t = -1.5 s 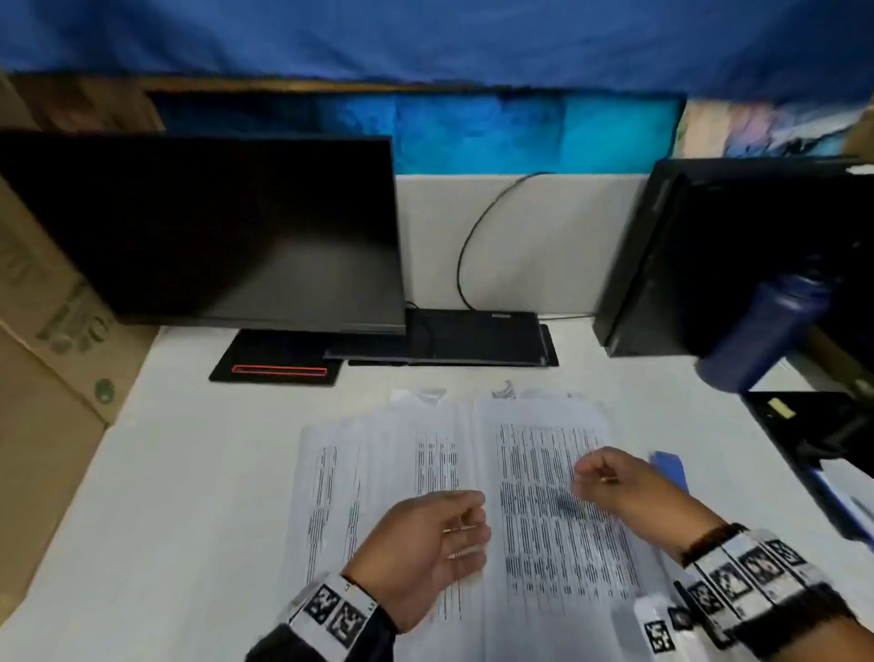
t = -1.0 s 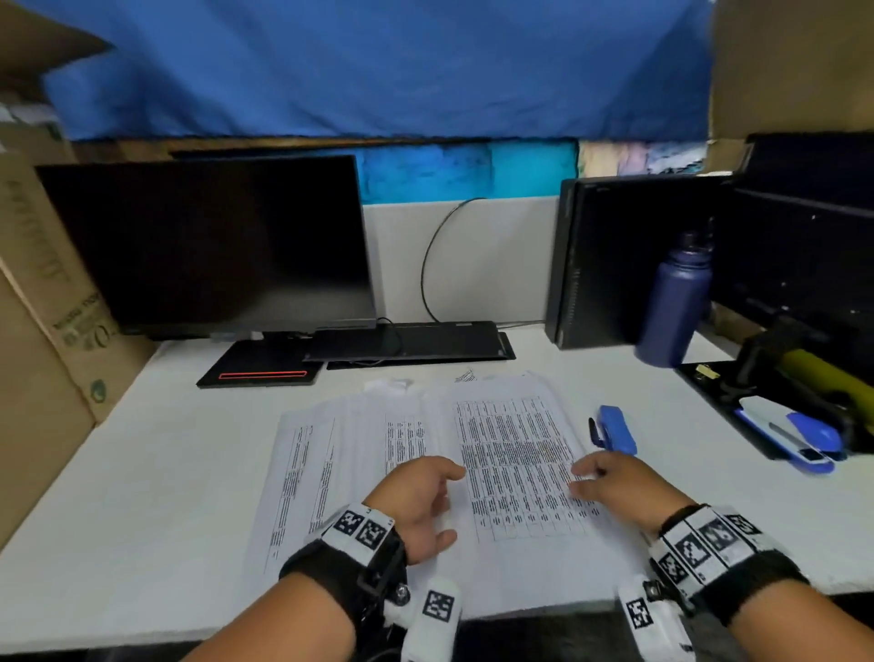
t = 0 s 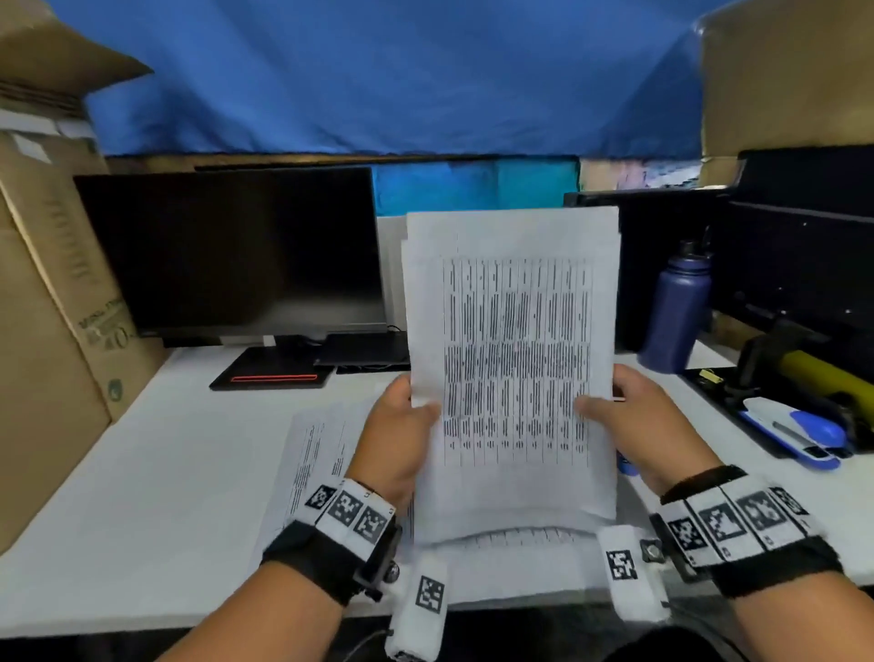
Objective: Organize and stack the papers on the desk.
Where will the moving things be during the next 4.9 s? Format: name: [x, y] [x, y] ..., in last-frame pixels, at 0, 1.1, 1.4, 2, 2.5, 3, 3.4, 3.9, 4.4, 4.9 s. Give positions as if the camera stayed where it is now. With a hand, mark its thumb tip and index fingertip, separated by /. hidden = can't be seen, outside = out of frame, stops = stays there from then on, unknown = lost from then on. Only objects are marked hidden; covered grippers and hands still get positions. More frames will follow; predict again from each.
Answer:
stack of printed papers: [512, 371] [667, 273] [644, 285] [668, 301] [469, 433] [470, 382] [479, 391] [473, 395] [275, 387] [186, 421]
left hand: [435, 409]/[450, 376] [470, 467]/[414, 416] [451, 476]/[441, 470] [406, 410]/[404, 397] [408, 426]/[418, 420] [410, 391]/[389, 351] [404, 428]/[398, 397] [392, 448]/[391, 419] [284, 469]/[283, 435] [243, 491]/[248, 458]
right hand: [579, 396]/[573, 378] [705, 327]/[714, 303] [701, 336]/[707, 313] [721, 342]/[725, 321] [543, 435]/[532, 440] [541, 415]/[544, 370] [562, 418]/[563, 395] [569, 416]/[545, 404] [567, 422]/[576, 439] [552, 484]/[585, 446]

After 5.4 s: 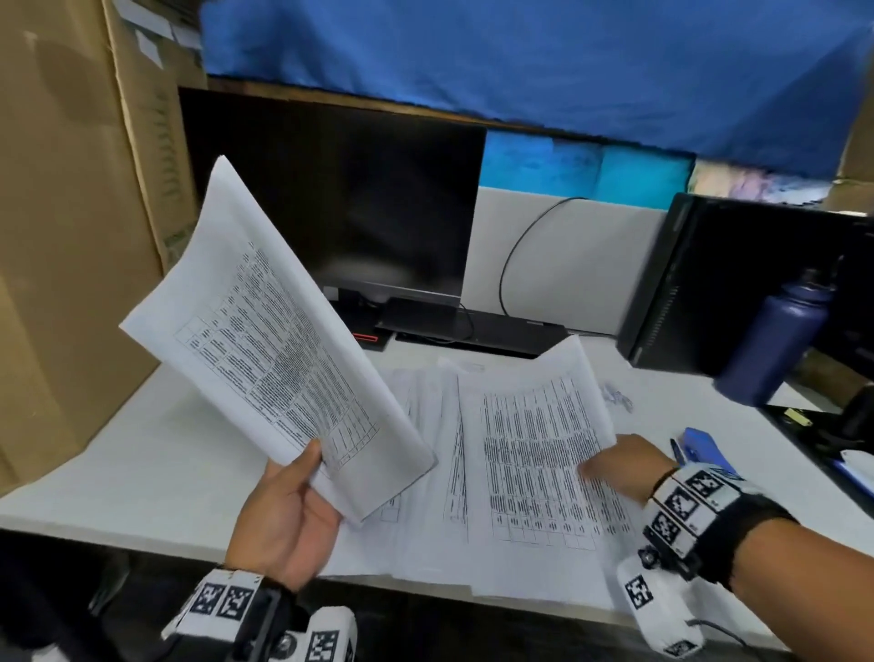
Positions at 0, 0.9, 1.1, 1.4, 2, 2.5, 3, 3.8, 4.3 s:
stack of printed papers: [280, 355] [314, 342] [370, 342] [595, 389] [584, 392] [583, 381] [777, 307] [783, 311] [754, 314]
left hand: [319, 445]/[321, 410] [329, 431]/[327, 394] [356, 414]/[353, 382] [463, 396]/[489, 406] [492, 421]/[507, 391] [499, 431]/[515, 410] [460, 480]/[413, 436] [416, 450]/[417, 441] [420, 457]/[427, 460]
right hand: [582, 465]/[592, 469] [690, 353]/[687, 343] [793, 340]/[767, 356] [669, 388]/[659, 369] [667, 418]/[661, 372] [619, 420]/[620, 404] [818, 358]/[837, 339] [794, 363]/[808, 341] [766, 371]/[779, 352]

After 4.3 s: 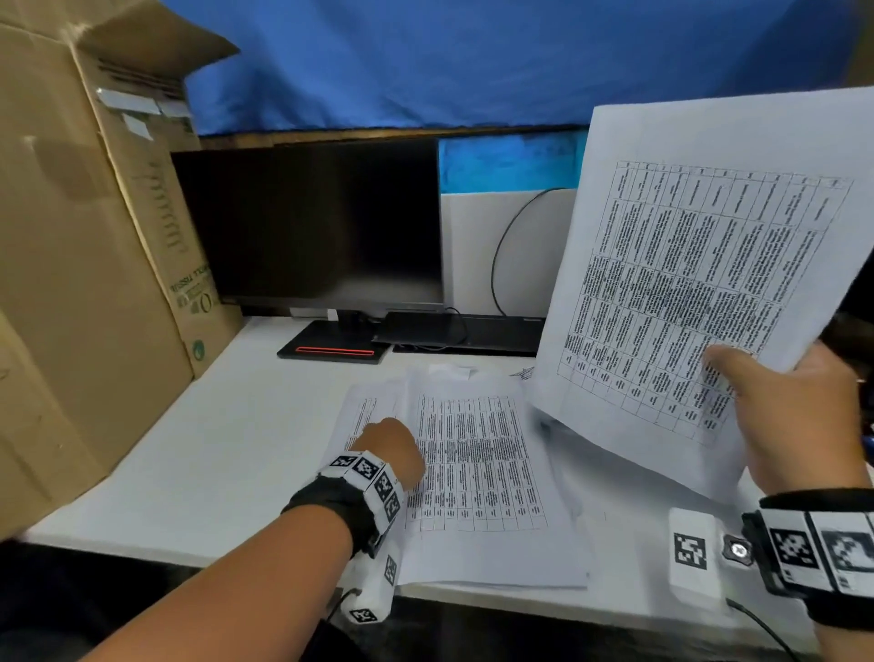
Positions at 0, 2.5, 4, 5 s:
stack of printed papers: [690, 287] [304, 422] [365, 387] [478, 396]
left hand: [397, 463]/[401, 465] [257, 451]/[280, 443] [317, 408]/[331, 377] [389, 411]/[405, 379]
right hand: [710, 344]/[721, 323] [524, 464]/[551, 454] [676, 332]/[662, 311] [595, 400]/[585, 366]

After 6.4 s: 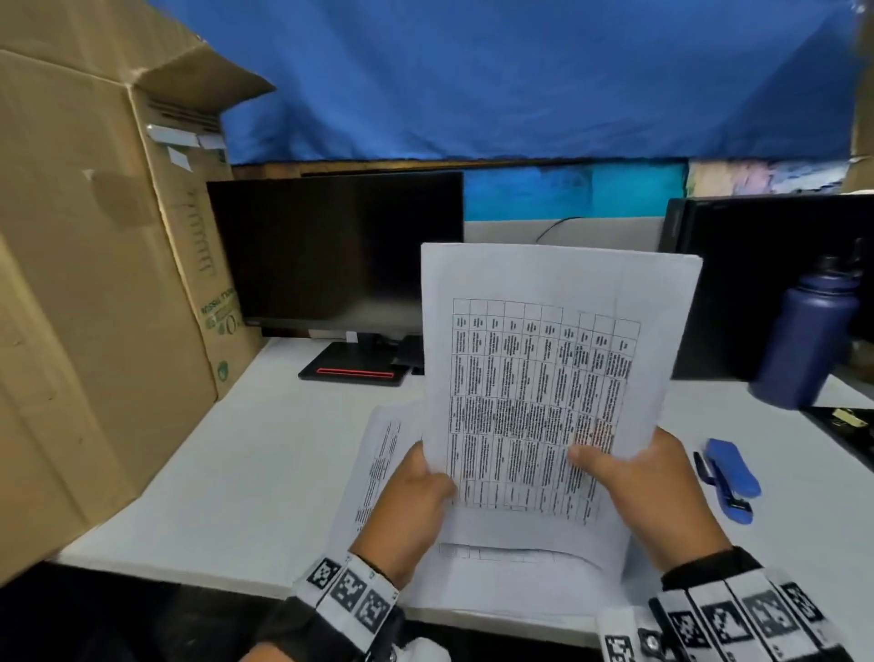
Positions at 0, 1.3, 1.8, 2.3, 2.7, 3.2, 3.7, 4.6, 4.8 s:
stack of printed papers: [539, 410] [768, 288] [708, 352] [532, 423] [605, 339] [722, 293] [716, 304] [534, 353] [535, 409]
left hand: [450, 486]/[464, 445] [413, 448]/[409, 438] [393, 353]/[398, 321] [451, 410]/[455, 387] [426, 336]/[443, 357] [385, 492]/[367, 481] [377, 357]/[391, 340] [447, 377]/[446, 354] [447, 429]/[429, 392]
right hand: [570, 445]/[578, 420] [767, 354]/[808, 328] [698, 394]/[712, 365] [658, 370]/[603, 384] [658, 386]/[674, 346] [758, 350]/[797, 319] [752, 365]/[778, 325] [613, 404]/[609, 358] [641, 425]/[620, 375]

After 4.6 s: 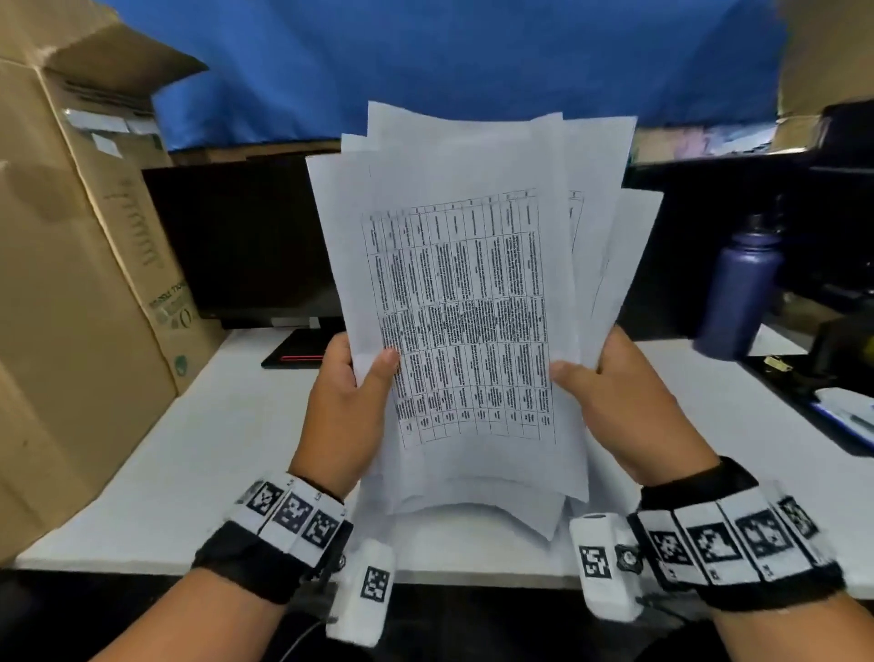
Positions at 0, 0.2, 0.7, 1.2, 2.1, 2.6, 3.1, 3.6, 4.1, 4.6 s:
stack of printed papers: [471, 321] [475, 374] [473, 386] [468, 392] [475, 383] [466, 388] [465, 384] [528, 287] [485, 316] [485, 396]
left hand: [389, 350]/[387, 328] [394, 400]/[376, 367] [383, 426]/[391, 389] [375, 383]/[303, 320] [404, 435]/[405, 399] [403, 478]/[414, 445] [407, 470]/[412, 460] [359, 307]/[364, 309] [396, 386]/[368, 315] [413, 465]/[415, 439]
right hand: [546, 363]/[541, 320] [570, 380]/[551, 336] [558, 394]/[547, 356] [570, 371]/[582, 286] [550, 356]/[559, 282] [534, 406]/[518, 371] [532, 423]/[520, 388] [488, 267]/[440, 219] [559, 335]/[557, 309] [551, 433]/[543, 407]

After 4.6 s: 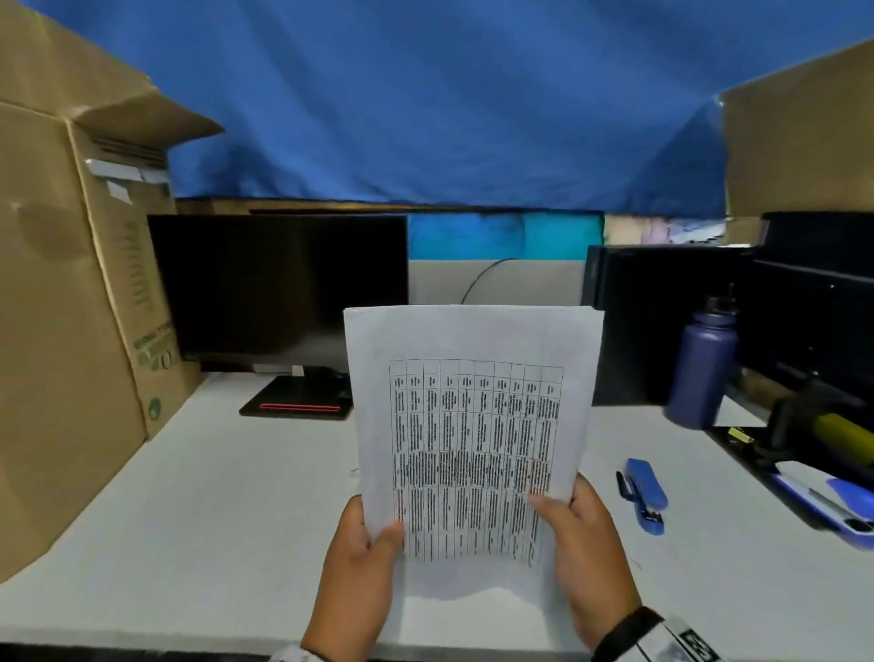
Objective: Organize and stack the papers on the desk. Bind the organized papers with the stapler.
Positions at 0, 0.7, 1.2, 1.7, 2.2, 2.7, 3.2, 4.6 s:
stack of printed papers: [472, 457] [473, 462] [480, 482] [471, 454] [464, 450] [385, 448] [405, 531] [502, 585]
blue stapler: [643, 494] [643, 494] [643, 494] [643, 494] [643, 494] [643, 494] [630, 419] [642, 422]
left hand: [397, 527]/[401, 499] [381, 491]/[395, 471] [392, 488]/[406, 476] [390, 483]/[403, 474] [398, 500]/[405, 480] [334, 493]/[339, 478] [321, 537]/[320, 527] [439, 559]/[425, 551]
right hand: [535, 497]/[528, 470] [564, 464]/[556, 450] [564, 458]/[555, 461] [553, 463]/[545, 456] [546, 469]/[536, 455] [626, 441]/[658, 456] [612, 436]/[620, 436] [653, 394]/[609, 400]

